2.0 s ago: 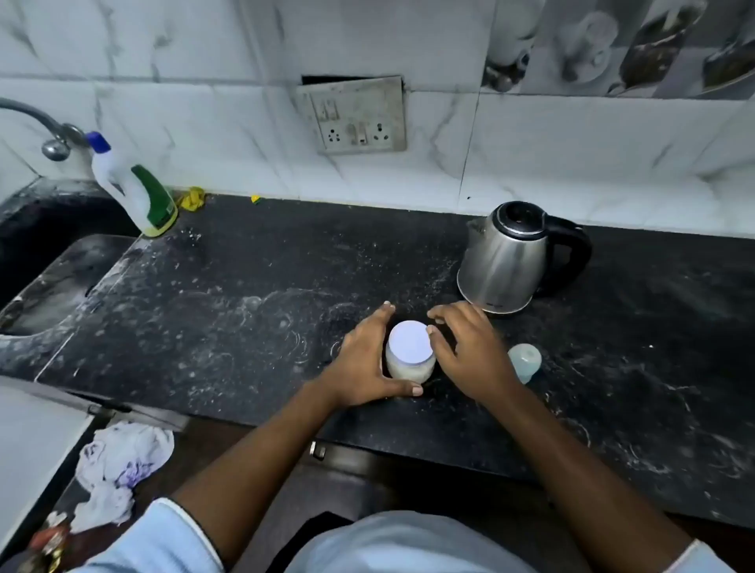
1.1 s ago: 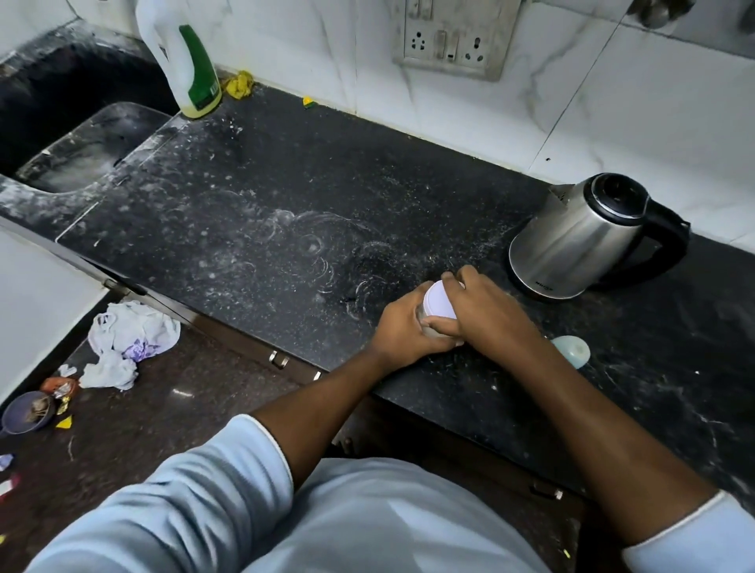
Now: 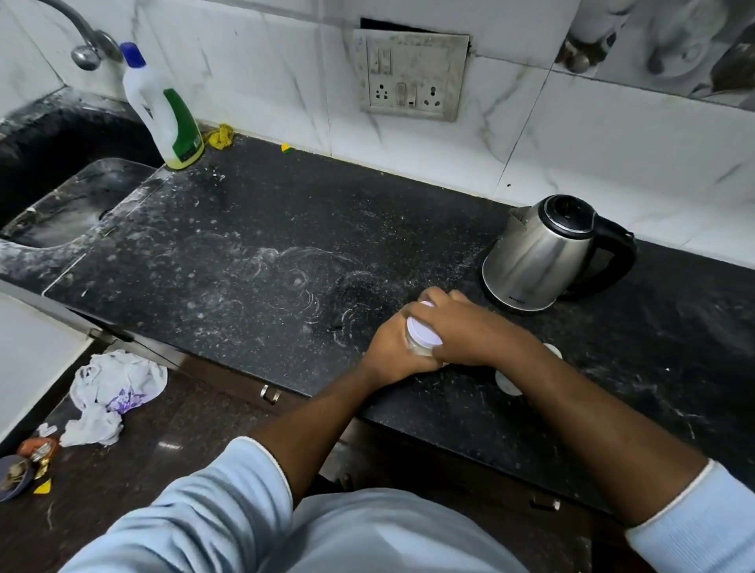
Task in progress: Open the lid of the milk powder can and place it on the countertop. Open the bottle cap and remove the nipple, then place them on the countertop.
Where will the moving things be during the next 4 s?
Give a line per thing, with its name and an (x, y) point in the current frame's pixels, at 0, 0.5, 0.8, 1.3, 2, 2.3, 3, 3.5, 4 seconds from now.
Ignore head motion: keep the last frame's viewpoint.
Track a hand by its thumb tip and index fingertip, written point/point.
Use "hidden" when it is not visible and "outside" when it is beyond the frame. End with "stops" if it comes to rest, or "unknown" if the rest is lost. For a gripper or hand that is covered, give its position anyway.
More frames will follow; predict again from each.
round lavender jar lid: (425, 327) (450, 293) (448, 298) (367, 300) (356, 325) stops
clear plastic bottle cap: (551, 353) (551, 353) (551, 353) (551, 353) (551, 353) (551, 353) (535, 356) (563, 348) (595, 396)
left hand: (438, 364)/(429, 317) (446, 376)/(420, 302) (428, 326)/(402, 263) (344, 299)/(347, 299) (339, 311)/(335, 320) (473, 314)/(474, 295) (537, 394)/(525, 378) (532, 393)/(525, 361) (532, 394)/(524, 357)
right hand: (430, 348)/(406, 307) (434, 320)/(437, 268) (442, 325)/(458, 275) (410, 313)/(422, 267) (488, 325)/(473, 311) (596, 328)/(587, 311) (523, 370)/(535, 350) (553, 361)/(550, 335) (586, 413)/(598, 407)

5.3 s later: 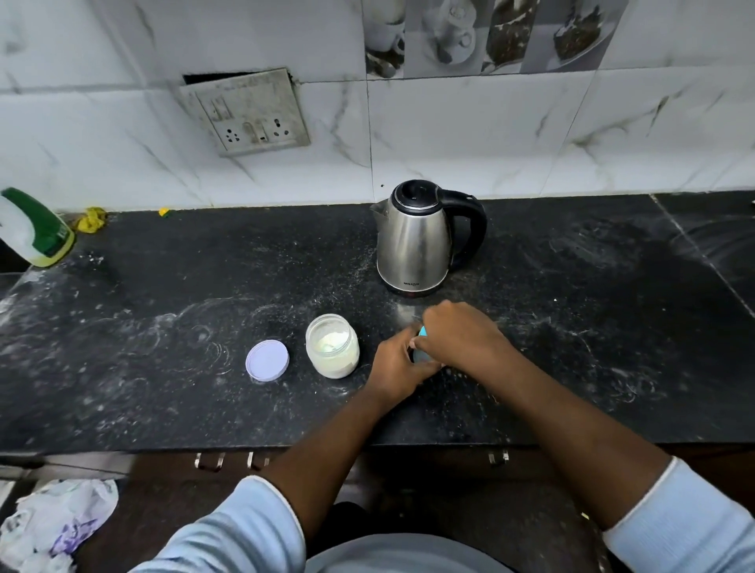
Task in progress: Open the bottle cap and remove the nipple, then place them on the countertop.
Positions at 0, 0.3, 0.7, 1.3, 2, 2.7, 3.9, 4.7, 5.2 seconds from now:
clear plastic baby bottle: (421, 350) (420, 349) (425, 351) (425, 349) (428, 350) (430, 349) (431, 347) (442, 337) (421, 344)
teal ring with nipple: (426, 332) (426, 336) (429, 333) (433, 333) (434, 334) (446, 322) (510, 380) stops
left hand: (438, 365)/(430, 352) (434, 367)/(432, 349) (440, 366)/(436, 345) (438, 364)/(432, 335) (433, 363)/(429, 336) (441, 365)/(432, 334) (441, 368)/(431, 332) (453, 359)/(438, 323) (432, 370)/(406, 318)
right hand: (413, 337)/(431, 327) (428, 347)/(428, 327) (419, 344)/(435, 325) (420, 349)/(425, 288) (424, 347)/(442, 298) (432, 332)/(455, 288) (500, 400)/(507, 356) (449, 377)/(458, 324) (417, 368)/(427, 322)

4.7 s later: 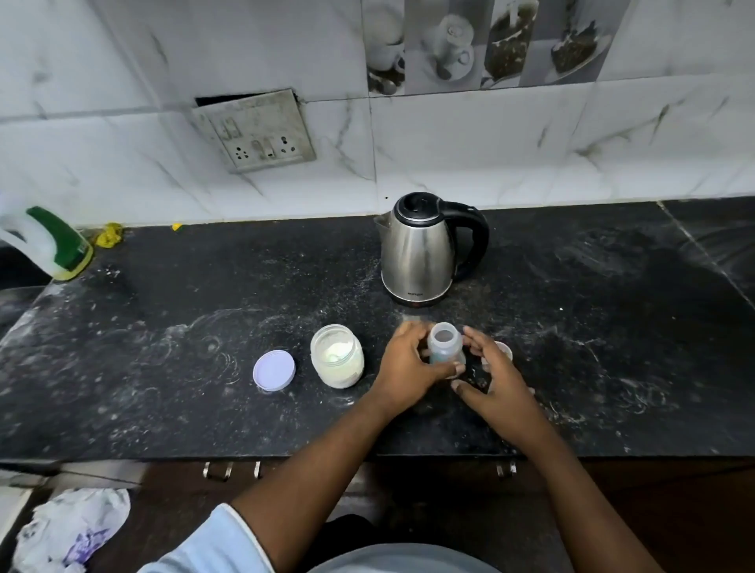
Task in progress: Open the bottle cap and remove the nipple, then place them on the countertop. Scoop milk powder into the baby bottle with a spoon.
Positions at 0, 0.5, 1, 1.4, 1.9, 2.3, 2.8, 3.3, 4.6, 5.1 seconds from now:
clear plastic baby bottle: (445, 347) (426, 354) (438, 360) (429, 355) (429, 355) (429, 355) (429, 355) (429, 355) (429, 355) (438, 357)
small mint-green measuring spoon: (342, 354) (342, 354) (342, 354) (342, 356) (340, 357) (323, 338) (326, 358) (327, 362) (418, 305) (468, 338)
left hand: (457, 369)/(441, 333) (436, 380)/(410, 328) (344, 375)/(304, 349) (355, 379)/(326, 335) (350, 379)/(316, 331) (346, 374)/(304, 334) (348, 371)/(311, 330) (351, 376)/(314, 333) (356, 364)/(294, 317) (459, 371)/(434, 326)
right hand: (453, 387)/(461, 334) (421, 378)/(430, 332) (431, 382)/(441, 336) (365, 342)/(359, 333) (352, 356)/(348, 343) (350, 348)/(349, 349) (354, 404)/(348, 380) (333, 354)/(338, 363) (439, 309)/(434, 313) (489, 346)/(482, 347)

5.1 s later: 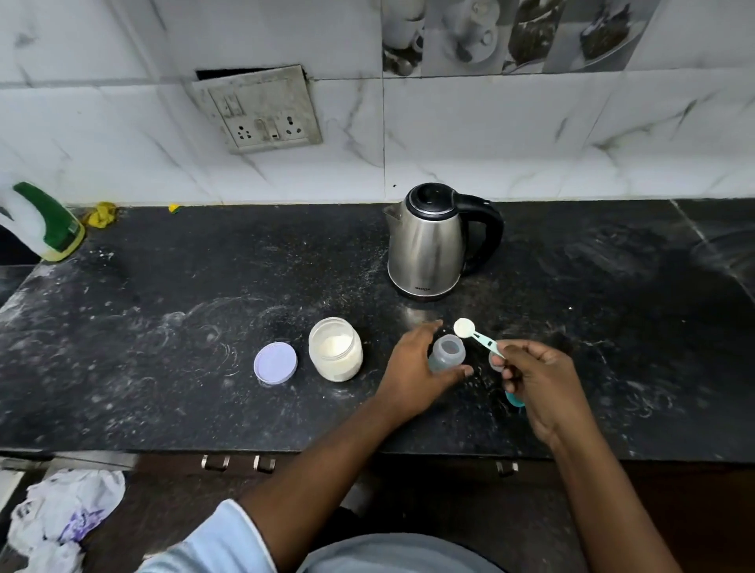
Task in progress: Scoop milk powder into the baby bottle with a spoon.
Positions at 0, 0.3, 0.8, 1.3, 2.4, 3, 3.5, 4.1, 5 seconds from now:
small mint-green measuring spoon: (478, 337) (473, 343) (469, 344) (467, 345) (466, 345) (466, 345) (462, 332) (332, 331) (342, 344)
left hand: (468, 371)/(442, 324) (463, 367)/(451, 343) (461, 368)/(447, 340) (461, 368)/(446, 337) (463, 368)/(448, 336) (462, 369)/(446, 335) (466, 370)/(447, 343) (348, 373)/(324, 382) (355, 366)/(299, 315)
right hand: (500, 346)/(492, 347) (493, 351)/(488, 352) (493, 351)/(491, 346) (492, 351)/(490, 345) (492, 353)/(489, 346) (493, 352)/(490, 346) (488, 339)/(482, 338) (348, 320)/(345, 327) (471, 287)/(469, 295)

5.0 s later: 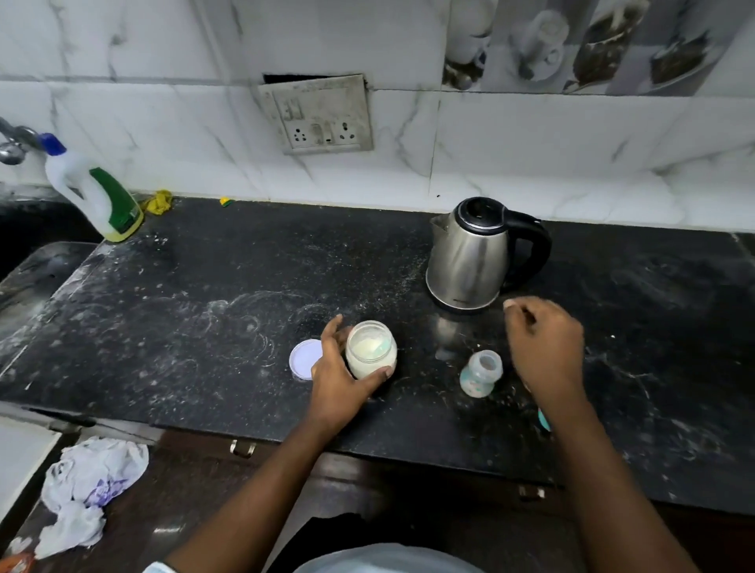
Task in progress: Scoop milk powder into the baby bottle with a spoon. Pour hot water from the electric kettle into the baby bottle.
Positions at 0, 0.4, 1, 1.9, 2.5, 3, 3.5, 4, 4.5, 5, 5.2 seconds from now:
clear plastic baby bottle: (481, 373) (481, 373) (480, 371) (472, 327) (480, 332) (477, 334) (478, 334) (481, 336) stops
steel electric kettle with black handle: (473, 254) (473, 254) (473, 252) (603, 259) (626, 277) (622, 274) (616, 272) (627, 273) (632, 278) (631, 285) (626, 286)
left hand: (391, 372)/(339, 316) (489, 386)/(455, 316) (492, 393)/(478, 360) (487, 348)/(476, 305) (494, 357)/(485, 310) (490, 360)/(480, 315) (490, 359)/(479, 315) (494, 360)/(492, 314) (494, 364)/(485, 319) (499, 364)/(492, 319) (502, 363)/(493, 317)
right hand: (516, 306)/(513, 313) (568, 247)/(570, 246) (546, 218)/(524, 230) (698, 139)/(684, 189) (677, 147)/(695, 197) (644, 141)/(706, 176) (628, 145)/(692, 172) (632, 142)/(697, 175) (633, 152)/(693, 186) (629, 164)/(690, 196) (619, 170)/(679, 201)

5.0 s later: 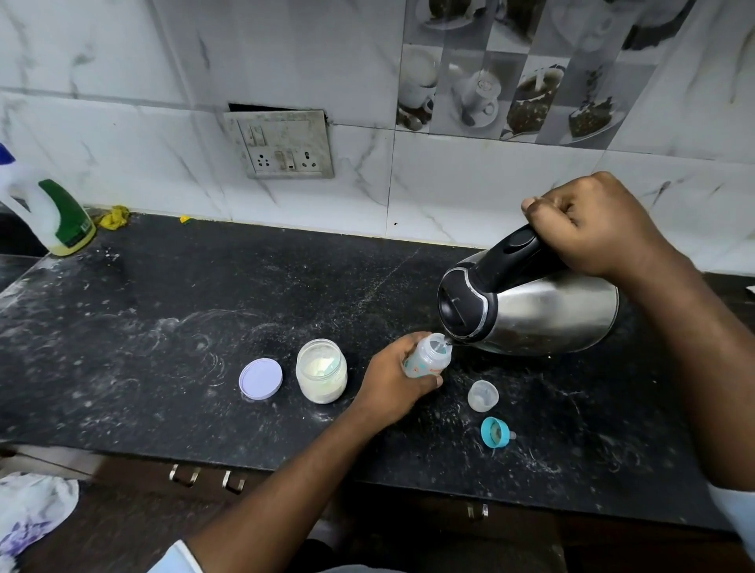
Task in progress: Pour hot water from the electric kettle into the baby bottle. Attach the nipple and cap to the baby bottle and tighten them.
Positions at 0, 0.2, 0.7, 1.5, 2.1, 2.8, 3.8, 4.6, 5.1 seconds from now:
clear plastic baby bottle: (427, 357) (428, 356) (427, 353) (426, 353) (424, 354) (415, 360) (408, 378) (416, 383) (426, 390)
steel electric kettle with black handle: (531, 302) (527, 304) (524, 296) (523, 297) (519, 302) (498, 289) (412, 284) stops
left hand: (440, 381)/(435, 338) (443, 380)/(436, 336) (440, 376)/(429, 334) (438, 379)/(430, 338) (441, 377)/(433, 335) (431, 380)/(421, 339) (423, 397)/(412, 358) (429, 403)/(420, 364) (436, 413)/(427, 374)
right hand: (532, 201)/(579, 230) (525, 206)/(571, 234) (523, 202)/(568, 230) (518, 205)/(563, 232) (518, 207)/(561, 236) (581, 219)/(566, 238) (480, 266)/(471, 268) (509, 282)/(513, 273) (502, 409)/(502, 383)

